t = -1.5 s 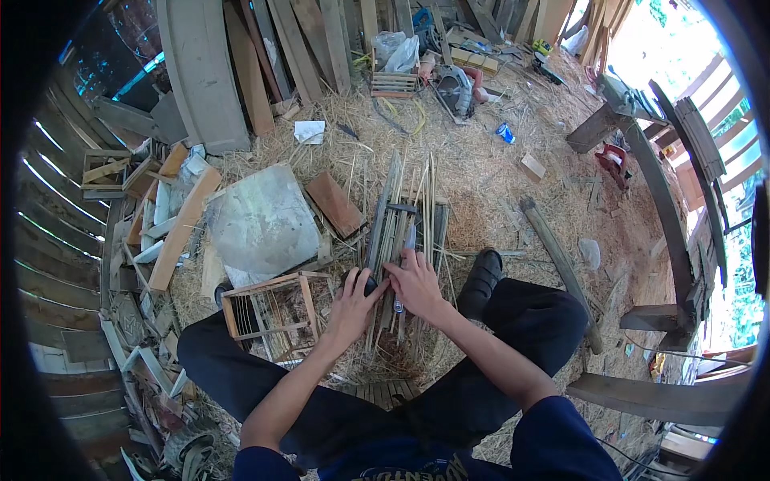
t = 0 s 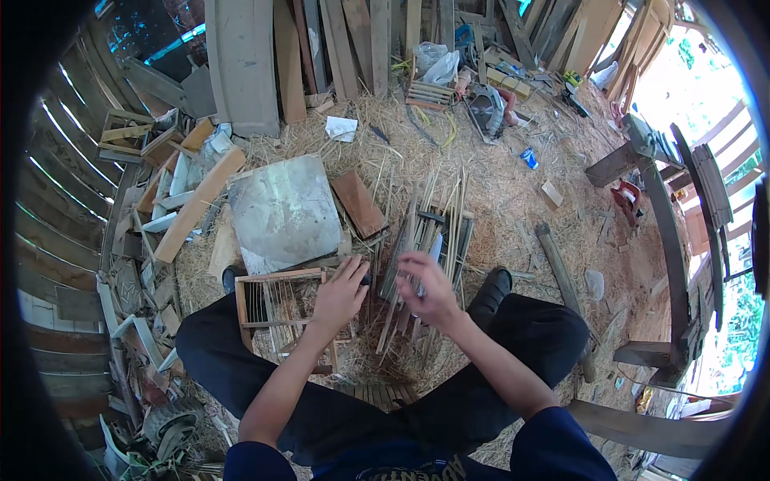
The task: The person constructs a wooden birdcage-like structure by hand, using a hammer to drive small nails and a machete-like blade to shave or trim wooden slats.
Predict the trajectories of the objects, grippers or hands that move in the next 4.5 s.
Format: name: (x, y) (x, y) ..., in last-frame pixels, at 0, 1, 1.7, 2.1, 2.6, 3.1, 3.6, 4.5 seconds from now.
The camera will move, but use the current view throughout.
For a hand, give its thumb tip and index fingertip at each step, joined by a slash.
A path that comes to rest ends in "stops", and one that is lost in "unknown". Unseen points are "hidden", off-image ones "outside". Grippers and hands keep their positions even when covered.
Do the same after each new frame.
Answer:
flat bamboo slat: (398, 250) (442, 126) (427, 165) (440, 178) (418, 229) (405, 258) (398, 265) (386, 229)
black-handled machete: (365, 275) (372, 283) (371, 279) (367, 281) (362, 281) (361, 280) (364, 286) (332, 266)
left hand: (364, 289)/(365, 265) (370, 294)/(372, 269) (368, 291)/(370, 267) (366, 293)/(367, 272) (363, 291)/(358, 268) (370, 282)/(361, 265) (373, 291)/(362, 271) (321, 263)/(323, 260)
right hand: (393, 285)/(397, 271) (393, 256)/(389, 245) (418, 213)/(414, 199) (431, 207)/(414, 196) (408, 241)/(405, 222) (404, 253)/(393, 237) (397, 262)/(386, 250) (383, 226)/(382, 215)

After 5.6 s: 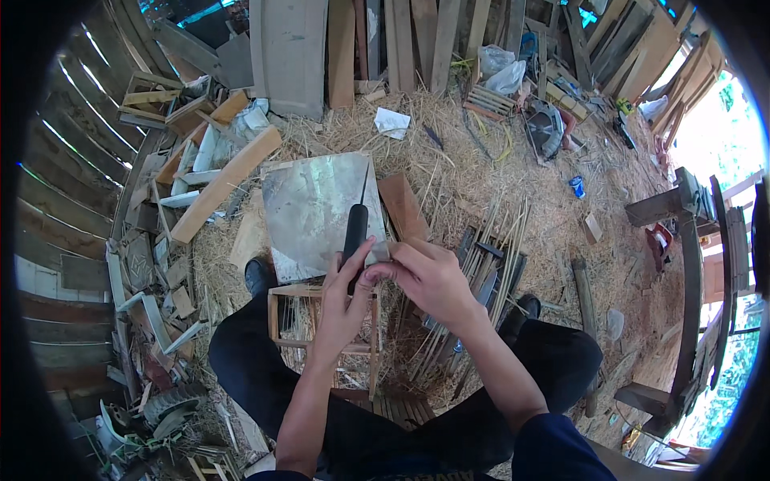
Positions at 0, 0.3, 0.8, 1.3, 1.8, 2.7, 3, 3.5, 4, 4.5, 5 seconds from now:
flat bamboo slat: (380, 254) (335, 257) (288, 247) (289, 245) (299, 238) (308, 239) (309, 243) (371, 287) (449, 294) (424, 282) (420, 291)
black-handled machete: (359, 216) (338, 206) (279, 194) (288, 194) (291, 206) (302, 211) (302, 211) (347, 222) (404, 267) (393, 263) (417, 262)
reddish-brown wooden block: (404, 207) (404, 207) (400, 204) (401, 210) (402, 223) (416, 244) (407, 273) (418, 308) stops
left hand: (371, 272)/(370, 244) (344, 264)/(345, 256) (289, 247)/(292, 243) (302, 247)/(307, 245) (308, 246)/(317, 243) (313, 248)/(322, 245) (314, 248)/(323, 244) (369, 291)/(377, 283) (401, 298)/(405, 273) (398, 303)/(408, 285) (408, 317)/(407, 283)
right hand: (381, 272)/(384, 255) (366, 248)/(367, 217) (396, 240)/(419, 215) (402, 246)/(421, 214) (394, 248)/(423, 232) (406, 263)/(421, 253) (410, 296)/(412, 289) (414, 287)/(410, 262) (447, 301)/(445, 293) (425, 292)/(428, 284) (414, 297)/(420, 289)

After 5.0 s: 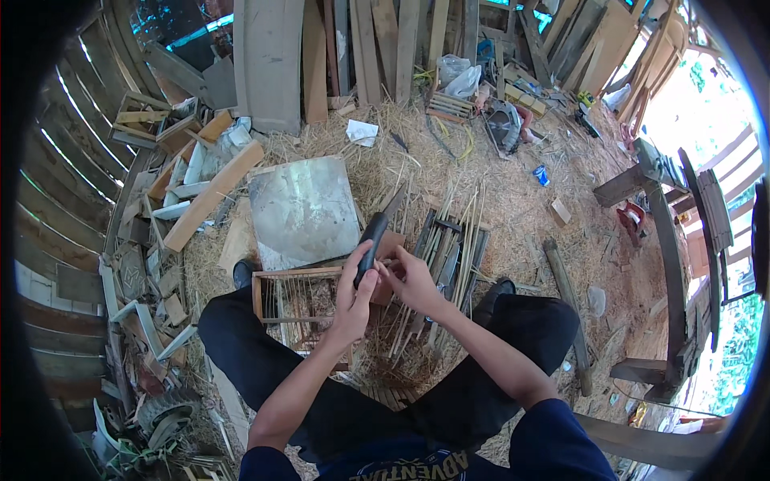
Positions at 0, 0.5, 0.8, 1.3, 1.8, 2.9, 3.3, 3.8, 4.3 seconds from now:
flat bamboo slat: (387, 262) (389, 259) (380, 259) (364, 259) hidden (370, 263) (367, 256) stops
black-handled machete: (378, 225) (385, 228) (392, 230) (397, 243) (404, 252) (415, 227) (379, 242) stops
left hand: (373, 272)/(371, 246) (375, 276)/(355, 244) (385, 282)/(371, 253) (396, 292)/(380, 265) (409, 292)/(376, 252) (369, 265)/(369, 251) (372, 262)/(370, 254) stops
right hand: (383, 267)/(388, 260) (393, 273)/(386, 250) (390, 268)/(378, 256) (396, 241)/(374, 259) (399, 248)/(387, 264) (405, 270)/(404, 265) (389, 303)/(398, 296) (385, 308)/(396, 304) (384, 307)/(395, 311)

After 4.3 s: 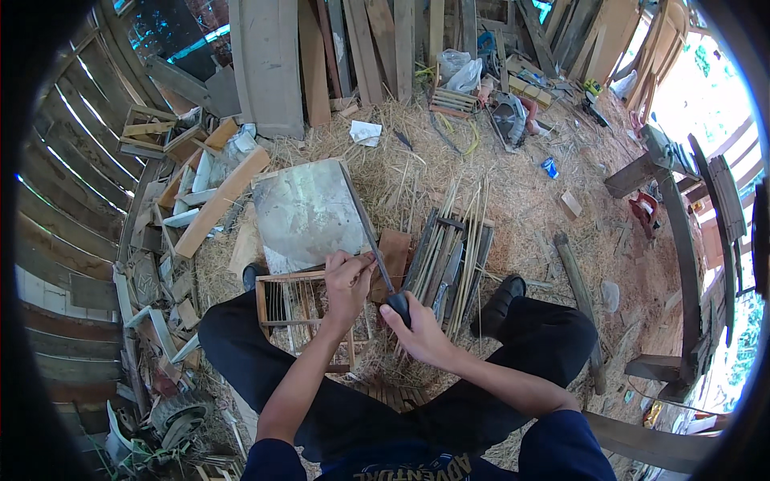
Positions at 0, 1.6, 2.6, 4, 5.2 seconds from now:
wooden-handled hammer: (449, 234) (449, 234) (445, 235) (405, 220) (436, 183)
left hand: (372, 265)/(370, 259) (389, 288)/(402, 285) (359, 282)/(381, 293) (373, 277)/(388, 291) (375, 285)/(388, 300)
right hand: (382, 310)/(395, 312) (409, 280)/(402, 287) (431, 273)/(443, 252) (435, 249)/(436, 232) (441, 241)/(439, 215)

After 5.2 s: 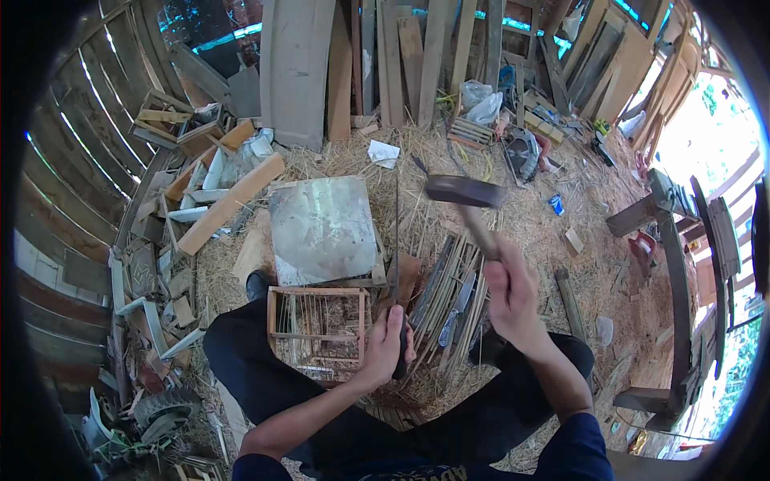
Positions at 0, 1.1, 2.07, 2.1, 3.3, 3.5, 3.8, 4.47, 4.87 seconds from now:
wooden-handled hammer: (473, 216) (429, 243) (435, 253) (427, 267) (463, 244) (427, 260) (483, 209) (422, 262) (513, 221)
right hand: (473, 270)/(472, 247) (454, 277)/(453, 257) (462, 287)/(462, 266) (453, 290)/(454, 271) (477, 278)/(476, 259) (451, 285)/(453, 270) (491, 264)/(489, 242) (455, 283)/(454, 271) (497, 261)/(495, 246)

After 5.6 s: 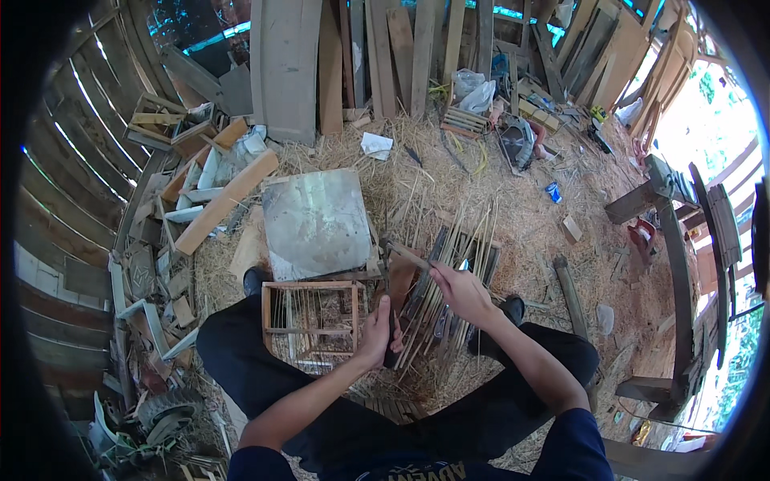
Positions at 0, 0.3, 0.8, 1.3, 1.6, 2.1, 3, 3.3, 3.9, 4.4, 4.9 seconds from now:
wooden-handled hammer: (407, 254) (462, 221) (468, 219) (453, 220) (415, 245) (423, 223) (422, 233) (416, 273) (431, 221) (417, 256) (426, 236)
right hand: (438, 273)/(437, 266) (468, 265)/(462, 253) (470, 266)/(466, 253) (467, 257)/(466, 253) (444, 269)/(448, 267) (450, 256)/(450, 258) (452, 260)/(453, 260) (443, 281)/(449, 283) (446, 264)/(446, 256) (437, 269)/(439, 263) (439, 271)/(441, 268)

